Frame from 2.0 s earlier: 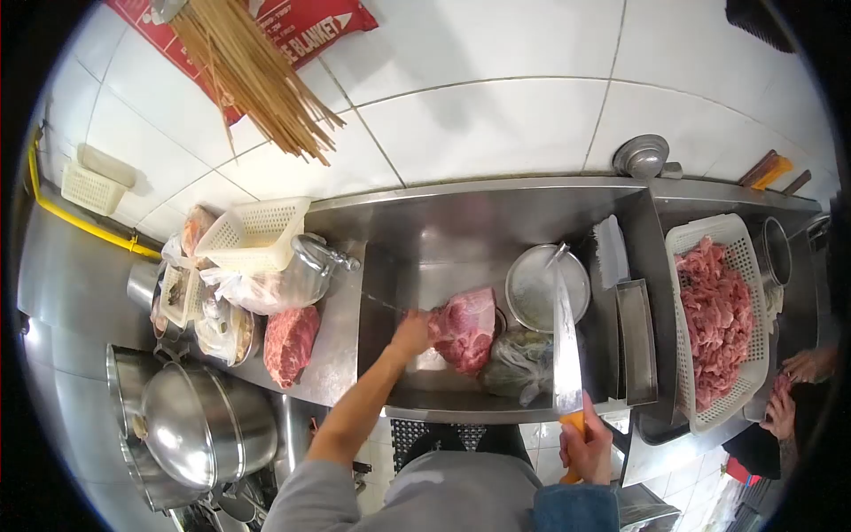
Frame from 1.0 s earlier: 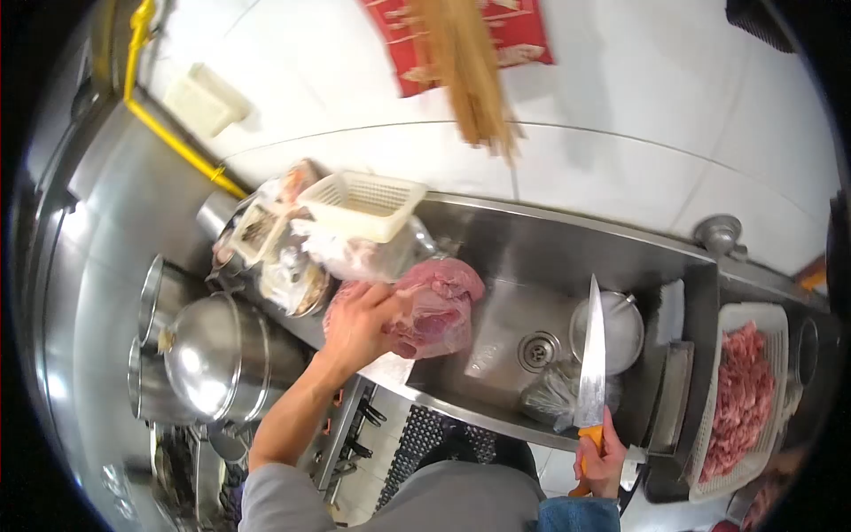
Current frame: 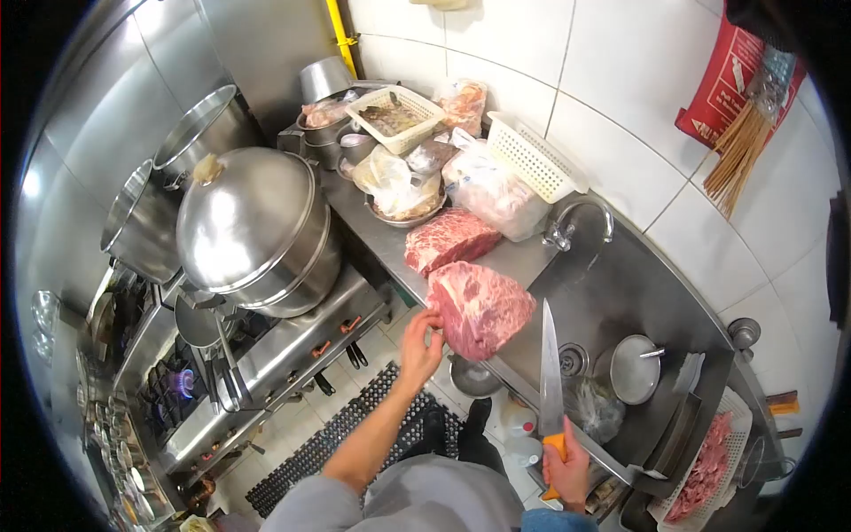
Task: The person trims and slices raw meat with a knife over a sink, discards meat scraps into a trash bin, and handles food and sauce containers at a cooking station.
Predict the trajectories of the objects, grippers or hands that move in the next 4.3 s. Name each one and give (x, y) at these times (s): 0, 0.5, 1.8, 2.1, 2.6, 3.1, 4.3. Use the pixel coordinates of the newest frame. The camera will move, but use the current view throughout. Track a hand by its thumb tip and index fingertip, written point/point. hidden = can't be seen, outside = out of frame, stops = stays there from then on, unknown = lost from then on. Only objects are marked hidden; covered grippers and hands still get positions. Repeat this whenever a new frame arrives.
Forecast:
long knife with orange handle: (552, 399) (513, 331) (479, 287) (478, 306) (514, 315) (534, 295) (472, 357)
large pink chunk of raw meat: (479, 310) (480, 311) (471, 315) (473, 315) (495, 308) (500, 303) (503, 284)
left hand: (445, 335)/(441, 320) (466, 333)/(441, 322) (443, 363)/(444, 348) (454, 361)/(433, 344) (476, 300)/(458, 284) (492, 261)/(495, 263) (497, 251)/(501, 245)
right hand: (546, 449)/(562, 420) (520, 388)/(529, 355) (485, 330)/(496, 302) (481, 360)/(494, 331) (489, 368)/(513, 346) (498, 340)/(529, 320) (467, 377)/(477, 351)

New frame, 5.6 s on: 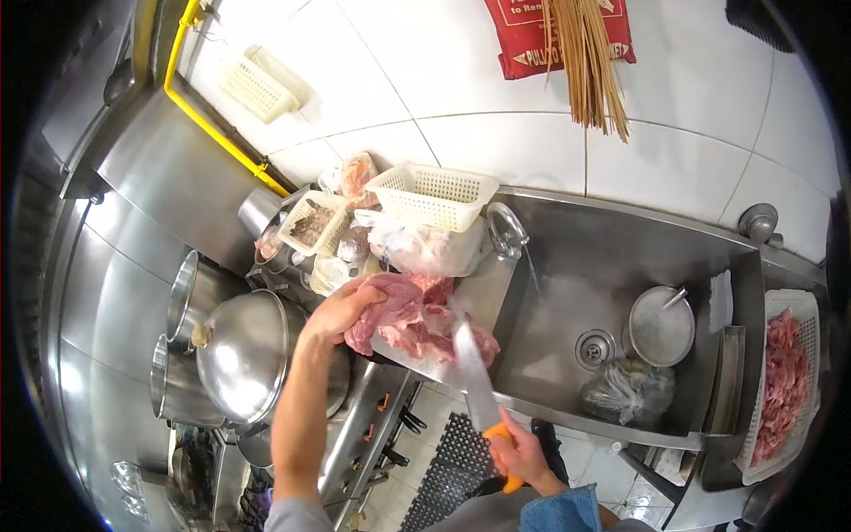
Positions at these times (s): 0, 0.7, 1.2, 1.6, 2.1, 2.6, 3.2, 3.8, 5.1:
long knife with orange handle: (483, 399) (419, 329) (476, 329) (491, 337) (430, 371) (439, 421) (437, 403) (427, 400) hidden
large pink chunk of raw meat: (419, 322) (449, 343) (430, 338) (464, 329) (455, 354) (434, 363) (432, 361) (426, 369) hidden
left hand: (382, 293)/(397, 284) (400, 363)/(388, 338) (409, 331)/(411, 310) (413, 342)/(413, 328) (400, 362)/(395, 352) (393, 378)/(387, 371) (412, 405)/(403, 394) (408, 397)/(407, 390) (425, 389)/(423, 379)
right hand: (493, 440)/(498, 406) (437, 375)/(441, 344) (485, 382)/(492, 348) (496, 401)/(506, 366) (441, 416)/(444, 389) (452, 457)/(451, 430) (471, 440)/(454, 410) (459, 442)/(447, 415) (393, 416)/(379, 394)

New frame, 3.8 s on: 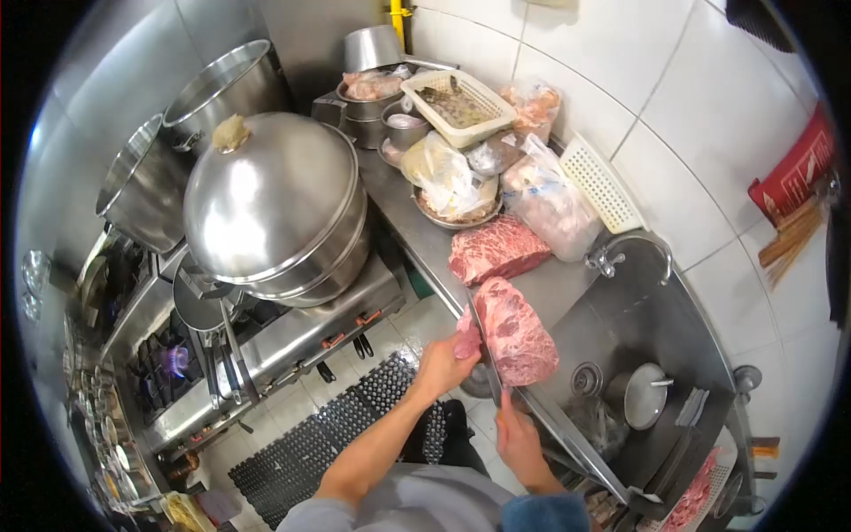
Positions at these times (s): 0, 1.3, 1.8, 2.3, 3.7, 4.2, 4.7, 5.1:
long knife with orange handle: (488, 362) hidden hidden hidden (613, 373) (626, 414) (625, 420) (636, 433)
large pink chunk of raw meat: (512, 332) hidden hidden hidden (550, 364) (570, 358) (569, 353) (570, 348)
right hand: (499, 419)/(506, 388) (463, 369)/(462, 339) unknown

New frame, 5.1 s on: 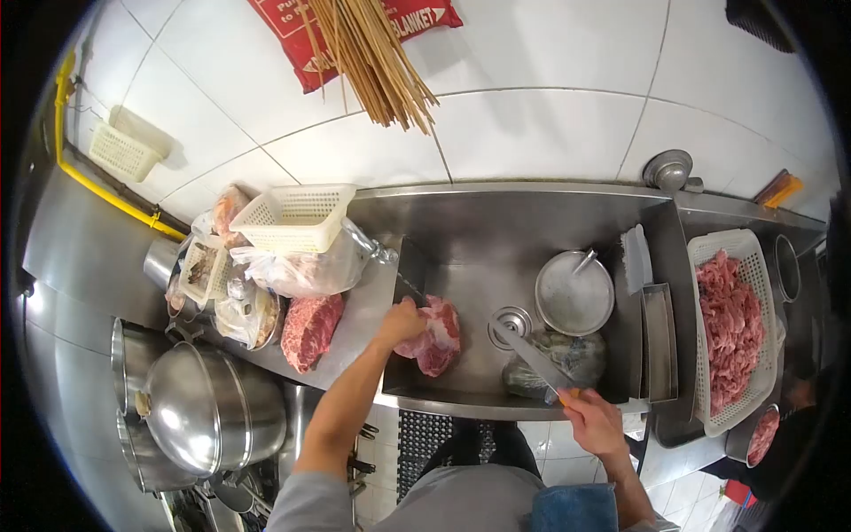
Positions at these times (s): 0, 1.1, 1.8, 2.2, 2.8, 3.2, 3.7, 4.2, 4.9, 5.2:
long knife with orange handle: (548, 372) (514, 340) (497, 314) (552, 367) (490, 315) (466, 302) (489, 329) (475, 297) (482, 308) (477, 347)
large pink chunk of raw meat: (433, 336) (464, 313) (476, 312) (472, 324) (461, 322) (454, 334) (457, 328) (456, 323) (443, 325) (446, 329)
left hand: (425, 318)/(410, 310) (463, 298)/(462, 289) (476, 296)/(475, 288) (464, 319)/(462, 295) (464, 313)/(461, 300) (444, 309)/(451, 307) (451, 304)/(461, 302) (457, 300)/(465, 303) (426, 309)/(440, 302) (435, 306)/(447, 297)
right hand: (565, 410)/(558, 389) (514, 366)/(511, 342) (501, 336)/(498, 316) (572, 387)/(568, 382) (502, 330)/(506, 331) (487, 333)/(493, 330) (507, 351)/(513, 350) (496, 346)/(500, 338) (494, 327)/(496, 327) (489, 352)/(488, 354)

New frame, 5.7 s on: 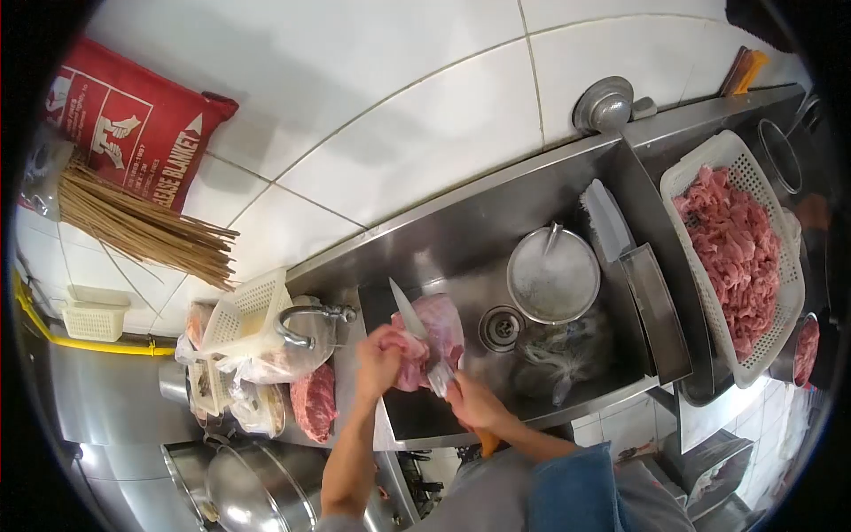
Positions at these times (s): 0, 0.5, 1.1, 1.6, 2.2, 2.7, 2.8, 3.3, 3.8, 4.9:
long knife with orange handle: (436, 368) (447, 416) (452, 405) (424, 430) (543, 385) outside outside outside outside outside
large pink chunk of raw meat: (428, 342) (419, 361) (413, 367) (447, 345) stops
fatty piece of raw meat: hidden hidden hidden (343, 340) (403, 332) (551, 412) (632, 459) (632, 525) (632, 525) hidden
crumpled translucent plastic bag: hidden hidden hidden hidden hidden (655, 526) (655, 526) (655, 526) (655, 531) (631, 510)
left hand: (393, 347)/(403, 335) (374, 358)/(384, 346) (368, 366)/(379, 361) (318, 349)/(327, 336) (368, 356)/(369, 343) outside unknown
right hand: (451, 389)/(454, 394) (459, 431)/(465, 435) (453, 422)/(458, 425) (438, 446)/(442, 454) (549, 409)/(549, 417) outside outside outside outside outside

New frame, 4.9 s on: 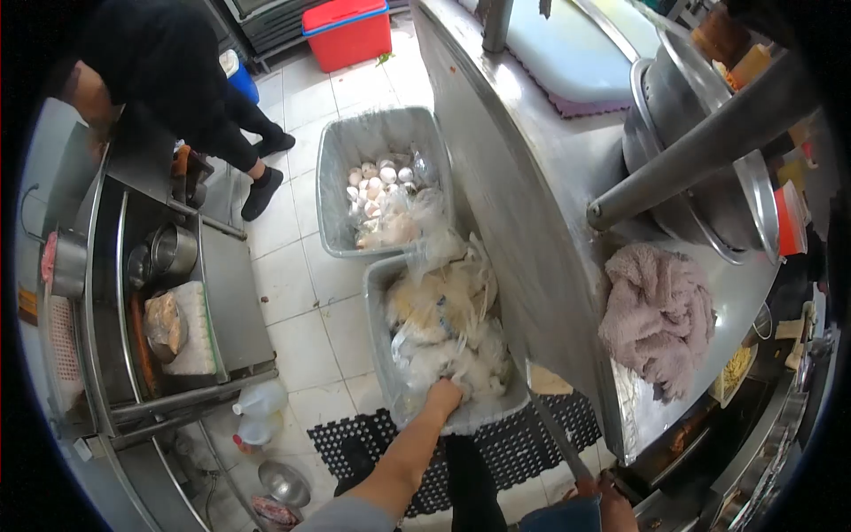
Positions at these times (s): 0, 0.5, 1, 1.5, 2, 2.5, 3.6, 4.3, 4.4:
long knife with orange handle: (569, 452) (391, 479) (146, 486) hidden (116, 496) (123, 506) (124, 502) outside outside
crumpled translucent plastic bag: (445, 339) (336, 414) hidden hidden hidden hidden hidden hidden hidden
left hand: (458, 391)/(454, 388) (223, 494)/(218, 471) outside stops
right hand: (586, 498)/(594, 478) (425, 524)/(422, 497) outside/(177, 526) unknown

